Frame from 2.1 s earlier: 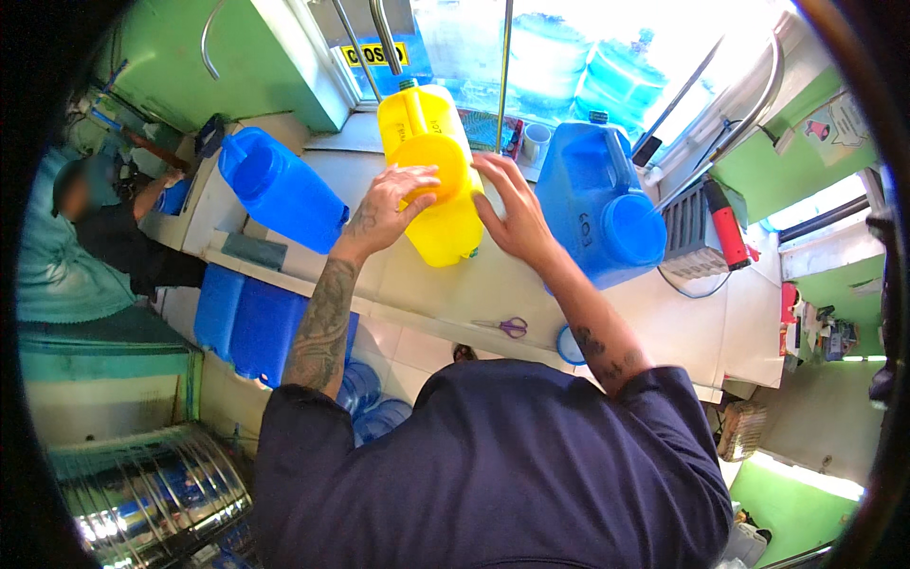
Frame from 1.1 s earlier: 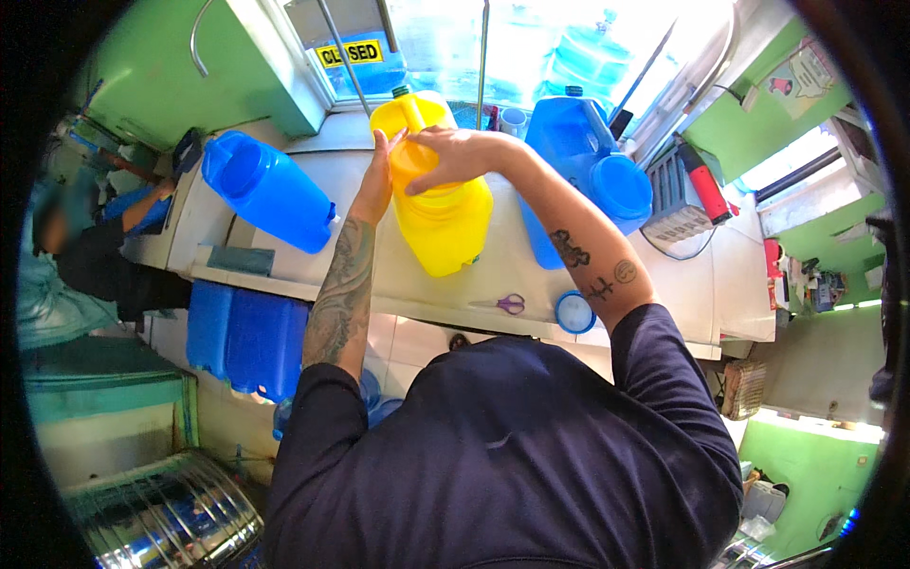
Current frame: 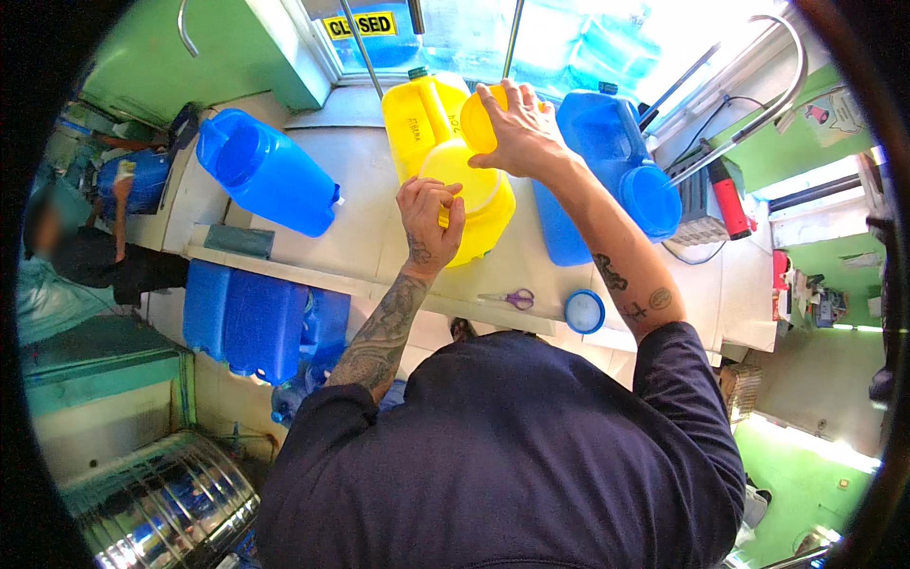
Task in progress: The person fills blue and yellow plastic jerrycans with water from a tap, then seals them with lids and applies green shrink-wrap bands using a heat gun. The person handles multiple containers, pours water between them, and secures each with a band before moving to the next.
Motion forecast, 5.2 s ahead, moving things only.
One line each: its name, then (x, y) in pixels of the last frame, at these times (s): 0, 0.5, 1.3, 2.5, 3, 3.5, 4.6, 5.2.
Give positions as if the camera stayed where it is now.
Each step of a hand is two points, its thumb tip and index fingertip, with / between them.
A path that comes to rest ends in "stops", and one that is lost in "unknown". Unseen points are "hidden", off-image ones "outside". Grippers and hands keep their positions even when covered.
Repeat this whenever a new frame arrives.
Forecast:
yellow screw cap: (488, 119) (477, 105) (467, 104) (520, 285) (520, 285) (520, 285) (450, 183) (411, 181)
left hand: (457, 200)/(454, 201) (459, 197)/(455, 201) (486, 208)/(468, 182) (495, 214)/(476, 190) (496, 213)/(476, 193) (486, 209)/(467, 190) (376, 192)/(381, 153) (353, 192)/(371, 163)
right hand: (475, 165)/(483, 87) (471, 150)/(463, 75) (464, 150)/(466, 73) (472, 171)/(501, 169) (465, 174)/(503, 170) (497, 166)/(503, 177) (433, 225)/(445, 154) (637, 234)/(641, 219)

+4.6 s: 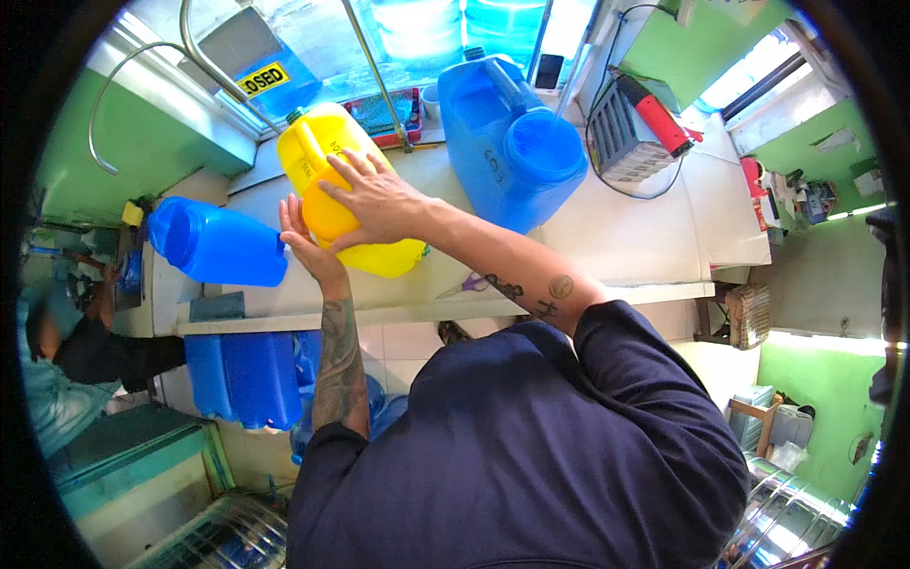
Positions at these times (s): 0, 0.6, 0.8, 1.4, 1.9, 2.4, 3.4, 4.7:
yellow screw cap: (331, 208) (317, 214) stops
left hand: (280, 237)/(285, 199) (266, 242)/(281, 210) (267, 246)/(281, 216) stops
right hand: (334, 249)/(325, 182) (572, 186)/(573, 169) (541, 164)/(540, 140) (531, 161)/(532, 133) (523, 145)/(522, 129) (528, 151)/(524, 134) (519, 145)/(515, 128) (528, 146)/(527, 137)

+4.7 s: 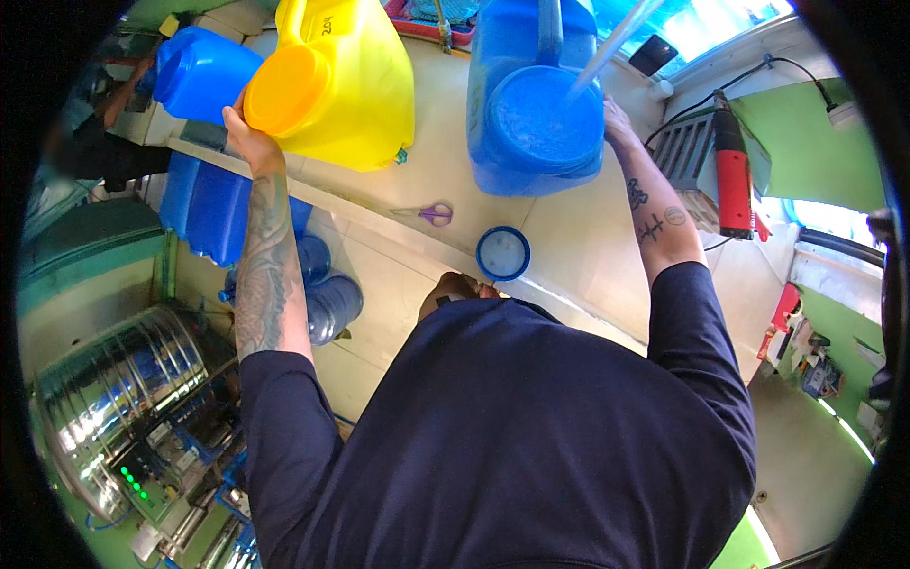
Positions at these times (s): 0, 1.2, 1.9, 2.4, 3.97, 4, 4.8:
blue screw cap marked 603: (503, 253) (503, 253) (503, 253) (503, 253) (626, 150) (598, 136) (515, 145)
left hand: (223, 111)/(255, 81) (223, 110)/(258, 80) (224, 111)/(258, 81) (223, 111)/(257, 82) (380, 52)/(417, 37) (406, 38)/(442, 29) (516, 41)/(544, 44)
right hand: (582, 113)/(588, 103) (578, 115)/(588, 105) (576, 119)/(591, 109) (577, 123)/(593, 110) (611, 191)/(639, 168) (592, 185)/(621, 156) (489, 174)/(511, 87)

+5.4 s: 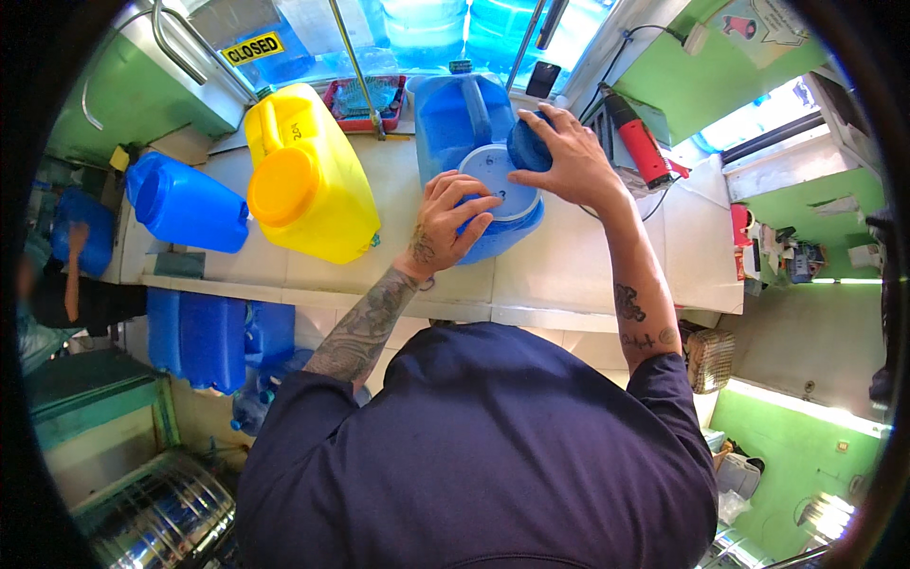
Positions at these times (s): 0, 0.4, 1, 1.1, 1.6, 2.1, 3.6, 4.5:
blue screw cap marked 603: (532, 144) (531, 141) (485, 181) (485, 184) (450, 188) (441, 188) (441, 189) (454, 182)
left hand: (486, 211)/(492, 199) (496, 210)/(496, 211) (409, 194)/(425, 159) (420, 197)/(430, 162) (403, 200)/(403, 169) (394, 198)/(394, 171) (391, 199)/(395, 172) (401, 192)/(410, 168)
right hand: (509, 176)/(523, 108) (516, 176)/(523, 104) (490, 206)/(491, 170) (556, 198)/(552, 199) (587, 225)/(593, 204) (583, 224)/(594, 197) (591, 213)/(606, 191) (618, 209)/(616, 205)

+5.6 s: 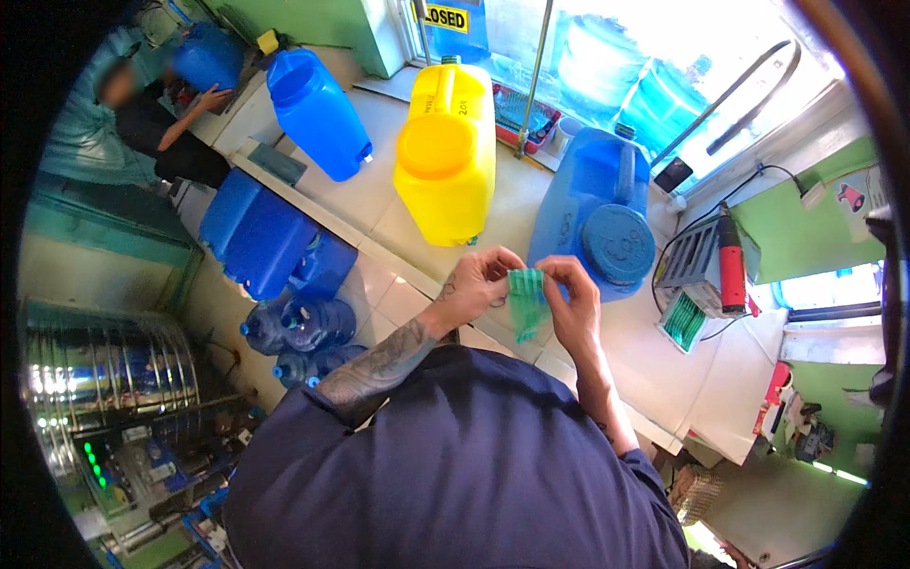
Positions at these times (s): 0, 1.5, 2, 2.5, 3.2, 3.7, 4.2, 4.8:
green shrink-wrap band: (526, 299) (465, 130) (442, 158) (436, 147) stops
left hand: (524, 282)/(523, 270) (437, 127)/(440, 121) (471, 145)/(477, 120) (471, 165)/(484, 134) (634, 368)/(640, 356) (634, 358)/(641, 352) (634, 363)/(635, 352) (617, 349)/(619, 342)
right hand: (543, 275)/(547, 269) (513, 141)/(515, 137) (489, 154)/(484, 137) (555, 337)/(556, 333) (672, 316)/(676, 315) (674, 312)/(676, 310) (687, 307)/(688, 299) (657, 332)/(662, 319)

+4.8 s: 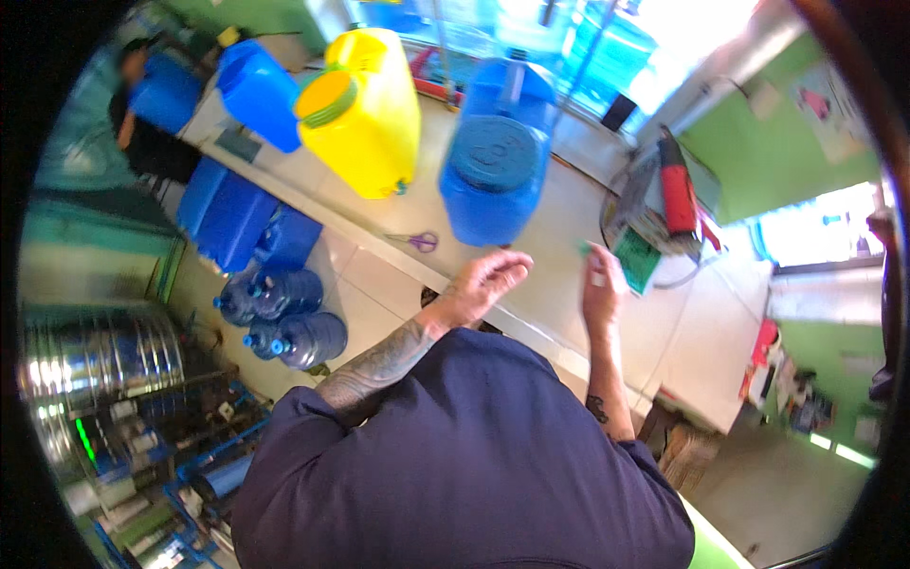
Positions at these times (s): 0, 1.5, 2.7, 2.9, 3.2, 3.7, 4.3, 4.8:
green shrink-wrap band: (328, 102) (328, 102) (328, 102) (328, 102) (328, 102) (336, 102) (348, 111) (340, 111)
green shrink-wrap band: (587, 250) (509, 128) (487, 172) (488, 176) (497, 165) stops
small plastic drawer of green bands: (636, 262) (636, 262) (637, 245) (631, 243) (631, 243) (631, 243) hidden hidden
red and black heat gun: (677, 192) (677, 192) (677, 192) (677, 192) (675, 194) (677, 211) (448, 112) (407, 108)
left hand: (522, 272)/(530, 267) (472, 121)/(488, 105) (522, 175)/(546, 136) (513, 157)/(514, 114) (525, 172)/(533, 118) (348, 82)/(334, 60) (368, 104)/(381, 71) (365, 97)/(382, 63)
right hand: (594, 265)/(596, 250) (553, 159)/(563, 155) (624, 255)/(620, 254) (691, 244)/(684, 240) (694, 227)/(698, 206) (670, 257)/(682, 241) (490, 202)/(521, 170) (447, 177)/(473, 156)

